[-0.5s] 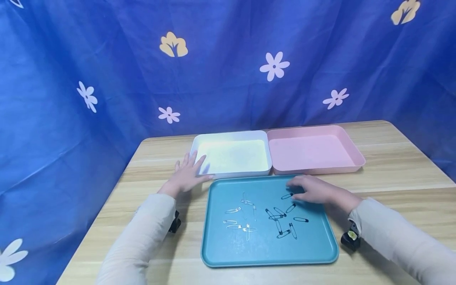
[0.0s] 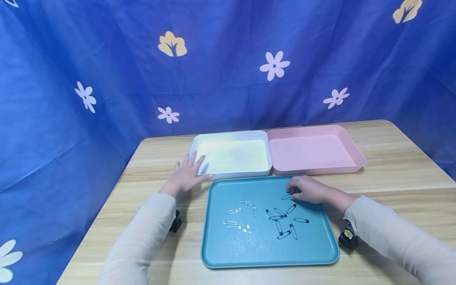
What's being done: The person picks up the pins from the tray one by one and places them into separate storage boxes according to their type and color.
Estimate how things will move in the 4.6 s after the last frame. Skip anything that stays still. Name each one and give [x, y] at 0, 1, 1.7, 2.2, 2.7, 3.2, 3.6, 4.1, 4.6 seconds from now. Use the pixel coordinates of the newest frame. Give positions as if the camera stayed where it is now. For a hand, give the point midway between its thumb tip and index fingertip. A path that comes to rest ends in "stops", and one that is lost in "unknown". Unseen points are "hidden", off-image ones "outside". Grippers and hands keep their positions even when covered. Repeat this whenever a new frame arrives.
black safety pin: [287, 196] [285, 196] [283, 189] [272, 176] [265, 167] [257, 161] [252, 157] [245, 154] [241, 155]
right hand: [277, 196] [279, 197] [276, 191] [264, 179] [258, 170] [249, 163] [243, 158] [238, 155] [232, 156]

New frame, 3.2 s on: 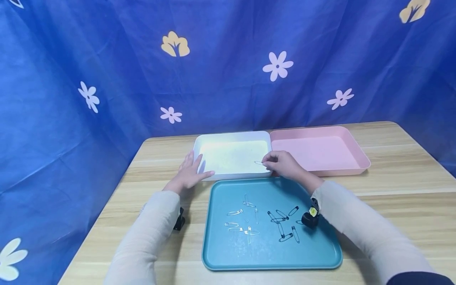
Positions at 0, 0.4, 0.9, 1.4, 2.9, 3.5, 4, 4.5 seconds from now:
black safety pin: [259, 162] [254, 158] [248, 155] [243, 156] [241, 163] stops
right hand: [251, 164] [245, 159] [240, 156] [235, 157] [232, 163] [232, 160] [235, 162] [241, 168]

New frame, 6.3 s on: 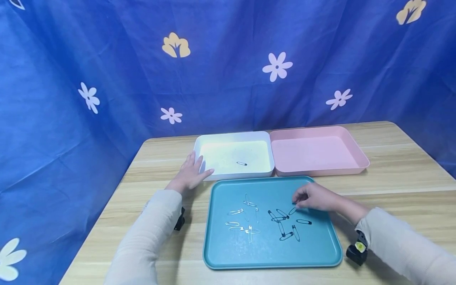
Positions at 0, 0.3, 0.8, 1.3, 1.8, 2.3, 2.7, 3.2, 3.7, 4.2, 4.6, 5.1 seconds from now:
black safety pin: [293, 211] [294, 210] [293, 212] [290, 207] [284, 193] [271, 179] [262, 168] [253, 162] [248, 158] [245, 158] stops
right hand: [283, 206] [284, 210] [286, 211] [283, 206] [276, 194] [262, 181] [253, 171] [245, 164] [240, 159] [236, 159] stops

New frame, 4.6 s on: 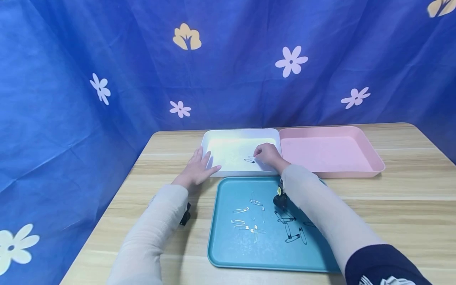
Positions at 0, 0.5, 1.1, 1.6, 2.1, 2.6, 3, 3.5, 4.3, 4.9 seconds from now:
right hand: [244, 157] [243, 158] [243, 155] [247, 156] [255, 164] [268, 177] [282, 191] [294, 214] [304, 231] [304, 231]

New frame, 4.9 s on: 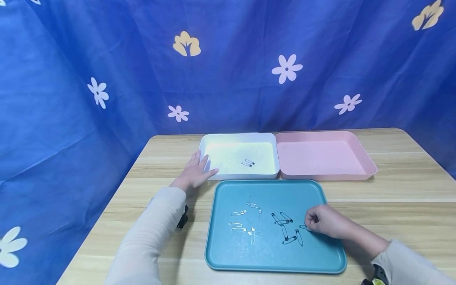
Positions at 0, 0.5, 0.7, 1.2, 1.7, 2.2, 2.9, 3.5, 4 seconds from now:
black safety pin: [305, 228] [299, 215] [294, 208] [280, 193] [270, 175] [259, 164] [248, 160] [244, 163] [241, 164]
right hand: [297, 228] [291, 217] [285, 210] [272, 195] [261, 177] [251, 166] [240, 159] [235, 161] [233, 161]

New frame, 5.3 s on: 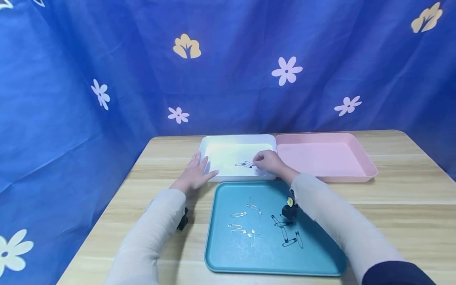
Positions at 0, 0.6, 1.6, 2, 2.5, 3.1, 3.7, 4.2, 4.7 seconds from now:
black safety pin: [286, 219] [286, 219] [286, 219] [286, 219] [284, 218] [284, 215] [274, 194] [261, 181] [253, 164]
right hand: [241, 163] [256, 170] [277, 204] [277, 214] [274, 218] [275, 215] [264, 195] [253, 182] [245, 166]

